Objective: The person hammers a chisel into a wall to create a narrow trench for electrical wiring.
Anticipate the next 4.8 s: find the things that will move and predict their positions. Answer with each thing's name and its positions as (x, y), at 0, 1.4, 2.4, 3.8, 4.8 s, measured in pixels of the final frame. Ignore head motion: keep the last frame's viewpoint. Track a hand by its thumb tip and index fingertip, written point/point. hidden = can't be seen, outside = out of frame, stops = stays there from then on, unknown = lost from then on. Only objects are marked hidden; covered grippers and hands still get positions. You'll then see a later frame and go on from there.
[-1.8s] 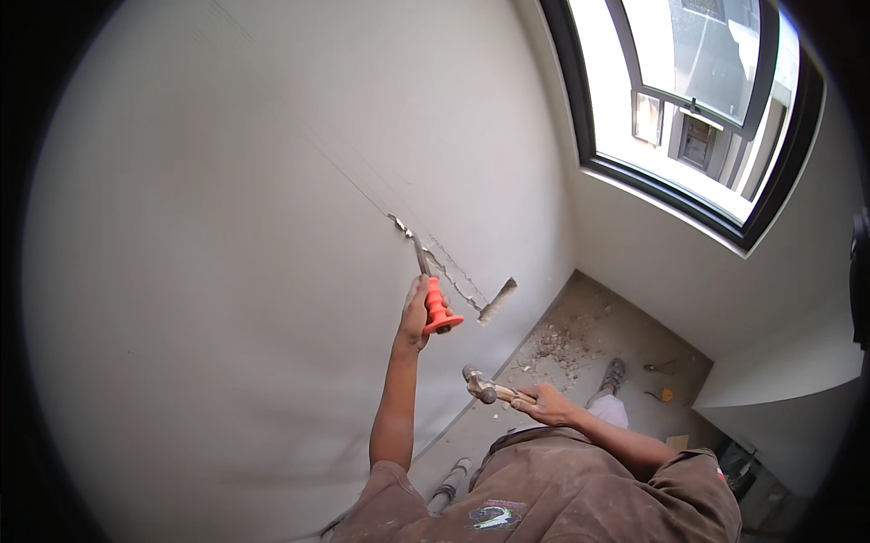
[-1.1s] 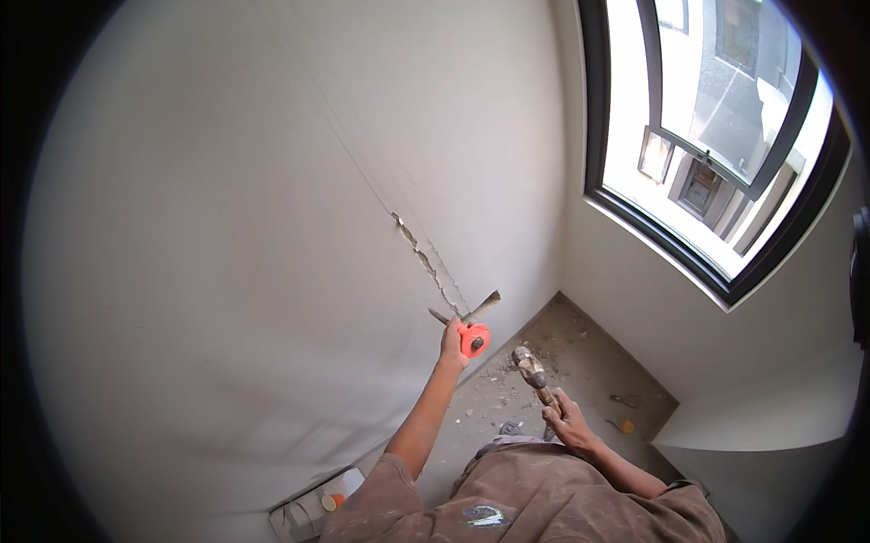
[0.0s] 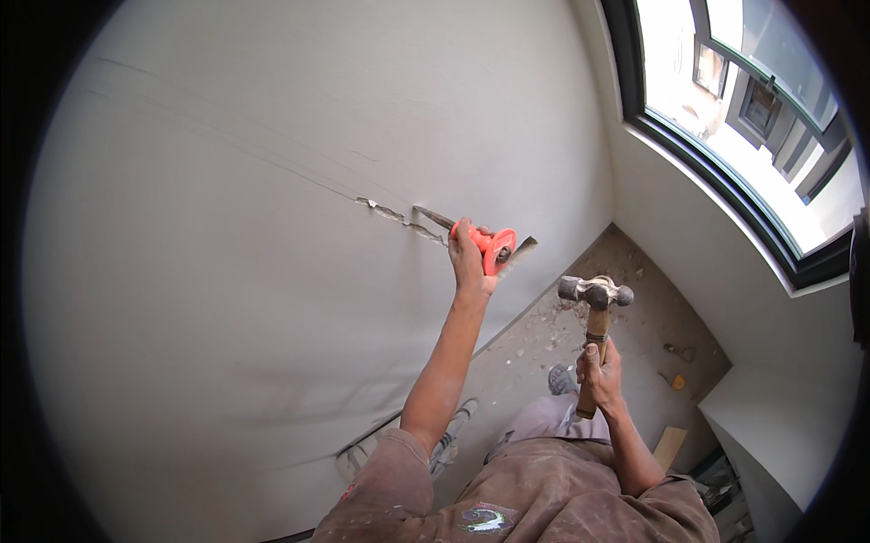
steel chisel with orange hand guard: (474, 239) (471, 222) (470, 227) (473, 229) (462, 213)
ball-peen hammer with wooden handle: (597, 330) (601, 344) (547, 331) (558, 340) (623, 383)
left hand: (467, 219)/(471, 222) (464, 202)/(472, 208) (469, 207)/(471, 213) (468, 208)/(470, 214) (456, 191)/(460, 199)
right hand: (590, 345)/(587, 348) (590, 348)/(582, 347) (538, 335)/(534, 334) (552, 341)/(546, 344) (603, 384)/(592, 354)

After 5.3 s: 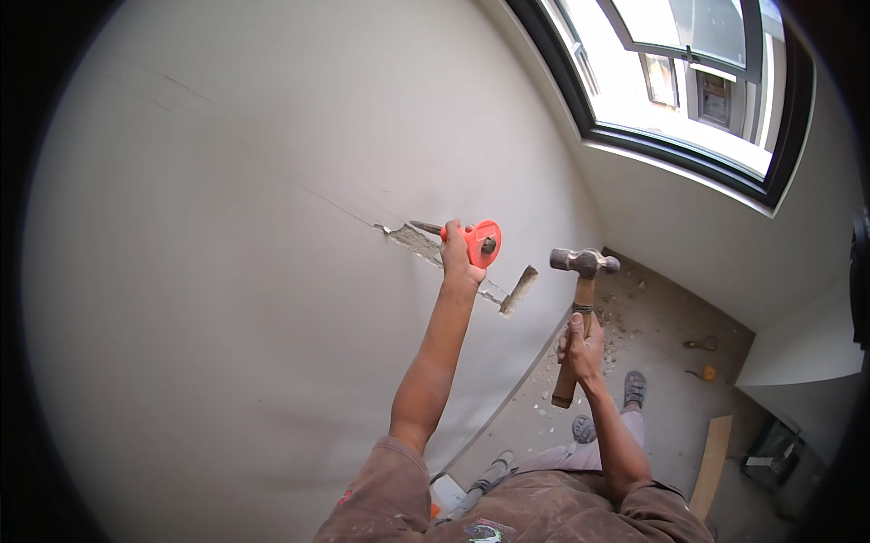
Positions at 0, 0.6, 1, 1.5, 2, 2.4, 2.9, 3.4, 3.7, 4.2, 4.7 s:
steel chisel with orange hand guard: (462, 239) (453, 230) (461, 237) (447, 223) (453, 216) (459, 231) (446, 228) (457, 221) (447, 219) (439, 212) (448, 222)
ball-peen hammer with wooden handle: (582, 310) (731, 308) (546, 299) (628, 299) (558, 275) (580, 289) (516, 294) (620, 293) (717, 284) (527, 292) (638, 264)
left hand: (456, 219)/(460, 225) (444, 212)/(450, 218) (452, 220)/(457, 226) (435, 205)/(442, 212) (439, 201)/(446, 207) (448, 212)/(454, 219) (439, 210)/(446, 217) (443, 200)/(450, 207) (433, 198)/(441, 205) (424, 194)/(437, 197) (435, 202)/(440, 210)
right hand: (575, 313)/(572, 324) (739, 318)/(709, 285) (540, 300)/(538, 313) (626, 304)/(616, 313) (578, 296)/(563, 287) (575, 296)/(569, 308) (521, 301)/(523, 309) (614, 300)/(604, 309) (725, 298)/(687, 284) (522, 291)/(521, 304) (634, 271)/(614, 281)

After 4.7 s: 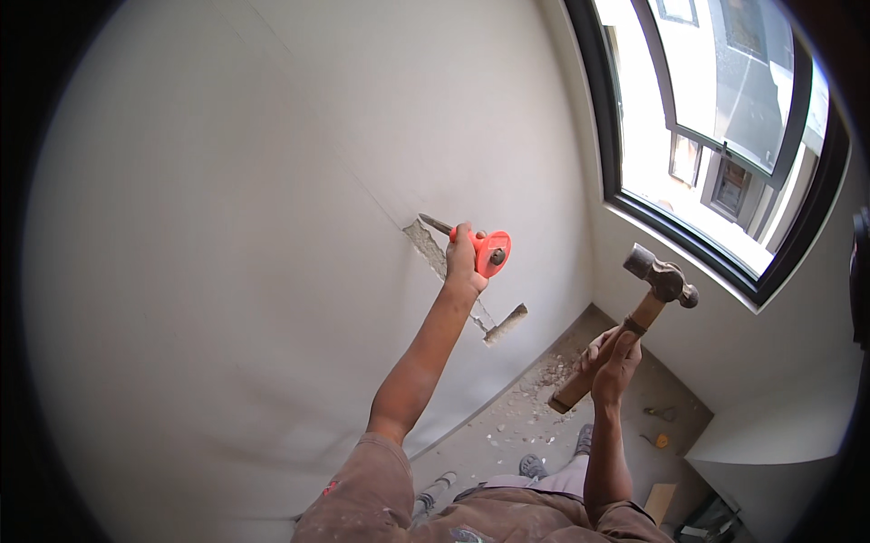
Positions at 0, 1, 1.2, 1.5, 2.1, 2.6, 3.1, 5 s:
steel chisel with orange hand guard: (473, 244) (490, 301) (521, 414) (514, 458) (561, 390) hidden hidden (434, 317)
ball-peen hammer with wooden handle: (633, 327) (586, 356) (620, 404) (630, 416) (650, 439) hidden hidden (554, 395)
left hand: (467, 223)/(469, 231) (486, 288)/(487, 295) (520, 421)/(522, 411) (519, 452)/(518, 452) (556, 376)/(559, 380) (569, 416)/(566, 407) (539, 370)/(548, 371) (418, 294)/(445, 296)
right hand: (630, 332)/(609, 337) (579, 363)/(582, 369) (618, 417)/(623, 421) (661, 475)/(668, 478) (647, 395)/(649, 397) (638, 372)/(640, 372) (636, 381)/(637, 379) (545, 409)/(545, 419)

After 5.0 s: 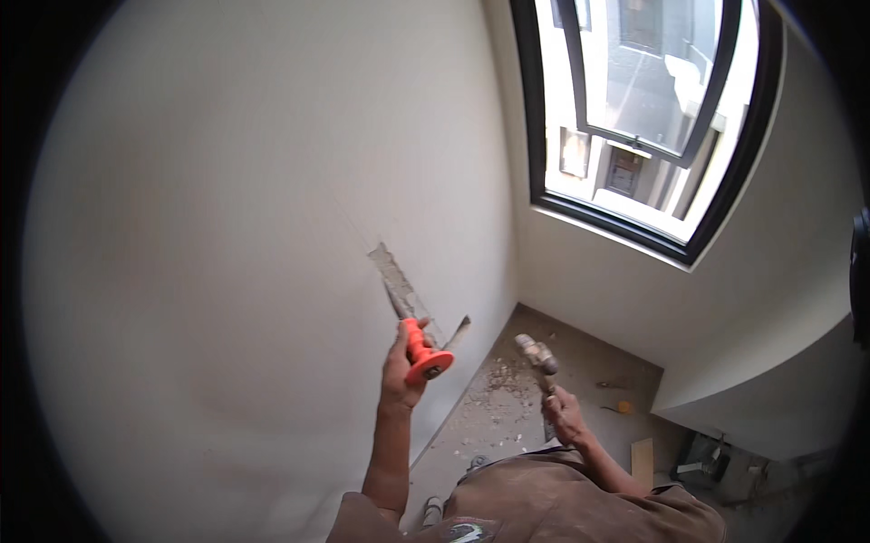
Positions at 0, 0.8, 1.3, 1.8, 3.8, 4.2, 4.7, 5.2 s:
steel chisel with orange hand guard: (417, 343) (398, 335) (409, 333) (402, 324) (399, 307) stops
ball-peen hammer with wooden handle: (546, 383) (551, 393) (568, 383) (559, 391) (529, 418) (513, 421) (515, 414) (516, 410)
left hand: (397, 324)/(422, 321) (378, 310)/(397, 307) (388, 311)/(406, 307) (382, 301)/(400, 296) (381, 287)/(395, 290) (378, 295)/(392, 294) (374, 293)/(392, 290) (372, 289)/(389, 287)
right hand: (545, 396)/(545, 407) (556, 406)/(554, 417) (571, 396)/(566, 407) (563, 404)/(562, 412) (520, 438)/(499, 412) (514, 434)/(515, 433) (519, 430)/(519, 430) (521, 435)/(522, 425)

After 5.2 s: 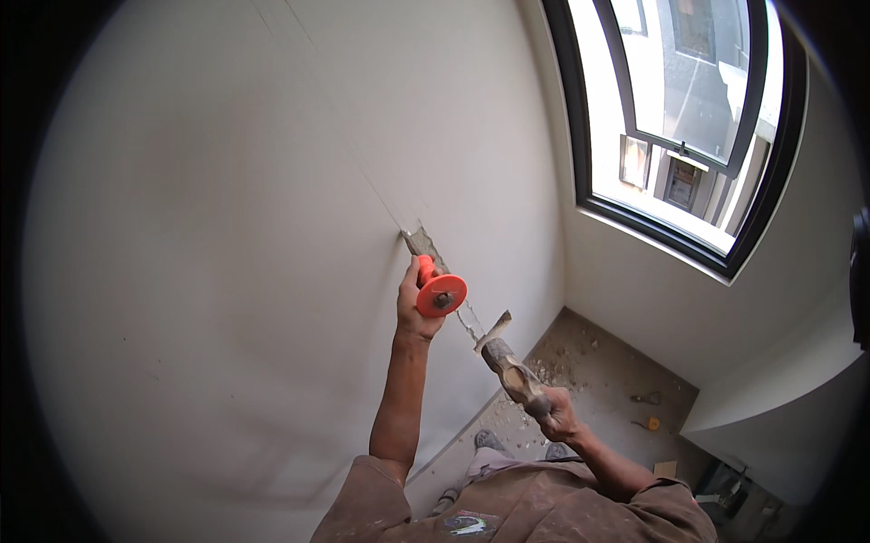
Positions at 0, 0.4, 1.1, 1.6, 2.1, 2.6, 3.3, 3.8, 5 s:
steel chisel with orange hand guard: (431, 280) (429, 275) (440, 295) (429, 283) (434, 275) (425, 273) (425, 276) (422, 271) (422, 284)
ball-peen hammer with wooden handle: (530, 390) (487, 356) (509, 372) (514, 383) (566, 436) (496, 364) (516, 379) (551, 426) (494, 387)
right hand: (529, 414)/(535, 407) (485, 371)/(502, 362) (504, 386)/(515, 382) (511, 399)/(519, 392) (514, 397)/(522, 399) (485, 372)/(497, 358) (514, 394)/(523, 393) (519, 428)/(524, 408) (493, 400)/(504, 396)

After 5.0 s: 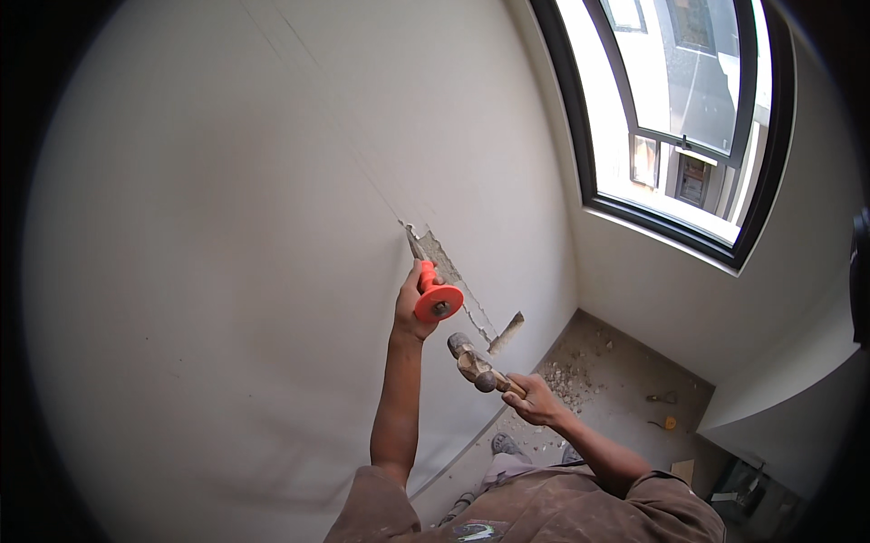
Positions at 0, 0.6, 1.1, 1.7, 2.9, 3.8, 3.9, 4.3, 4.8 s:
steel chisel with orange hand guard: (430, 285) (426, 274) (422, 279) (422, 266) (415, 257) (420, 273) (415, 268) (407, 264) (413, 258)
ball-peen hammer with wooden handle: (502, 383) (491, 356) (496, 365) (481, 328) (466, 326) (492, 374) (493, 374) (500, 391) (501, 385)
left hand: (415, 262)/(433, 263) (410, 251)/(428, 251) (407, 253)/(427, 255) (406, 243)/(424, 246) (399, 241)/(419, 242) (407, 249)/(426, 251) (400, 244)/(419, 244) (391, 240)/(413, 239) (395, 234)/(415, 235)
right hand: (500, 395)/(511, 392) (492, 369)/(503, 354) (493, 382)/(507, 378) (487, 354)/(498, 342) (479, 356)/(494, 344) (497, 388)/(510, 383) (497, 389)/(510, 383) (497, 410)/(506, 387) (484, 392)/(496, 368)

